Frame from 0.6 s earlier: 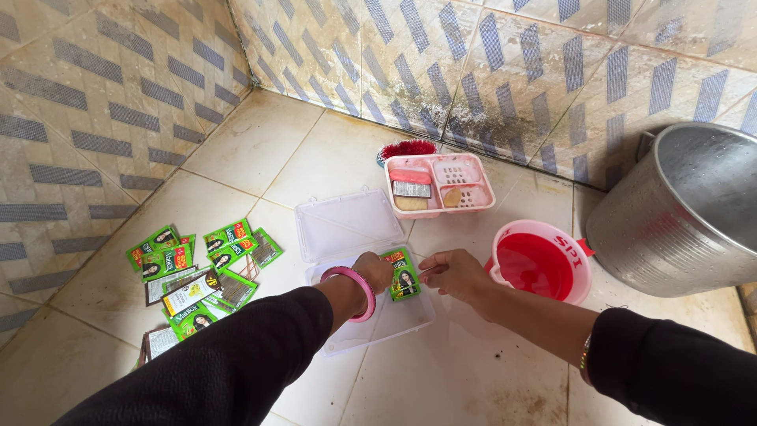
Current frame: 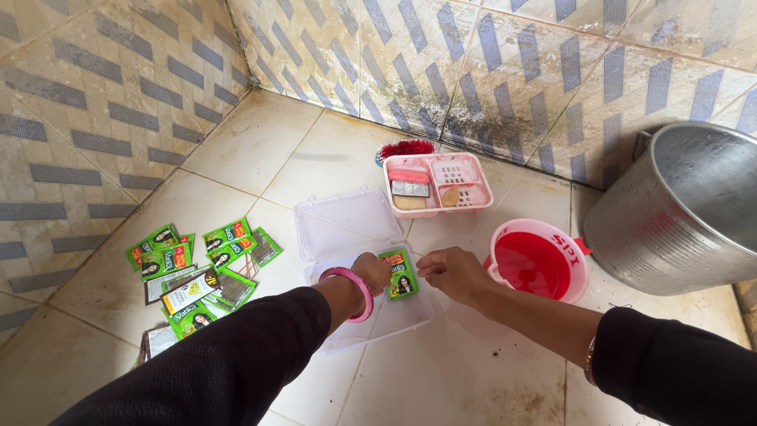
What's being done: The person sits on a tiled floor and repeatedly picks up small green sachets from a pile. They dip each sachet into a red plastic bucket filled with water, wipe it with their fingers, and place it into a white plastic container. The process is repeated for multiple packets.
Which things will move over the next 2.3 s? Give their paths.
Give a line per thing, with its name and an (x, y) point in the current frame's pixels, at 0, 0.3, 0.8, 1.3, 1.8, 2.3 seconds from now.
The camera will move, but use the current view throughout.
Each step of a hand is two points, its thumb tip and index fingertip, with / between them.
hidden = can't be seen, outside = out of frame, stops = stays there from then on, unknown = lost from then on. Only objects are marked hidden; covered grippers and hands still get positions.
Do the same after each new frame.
left hand: (370, 283)/(370, 283) (390, 281)/(385, 282) (385, 286)/(383, 282) (391, 280)/(386, 274) (396, 287)/(396, 278) (381, 265)/(382, 260)

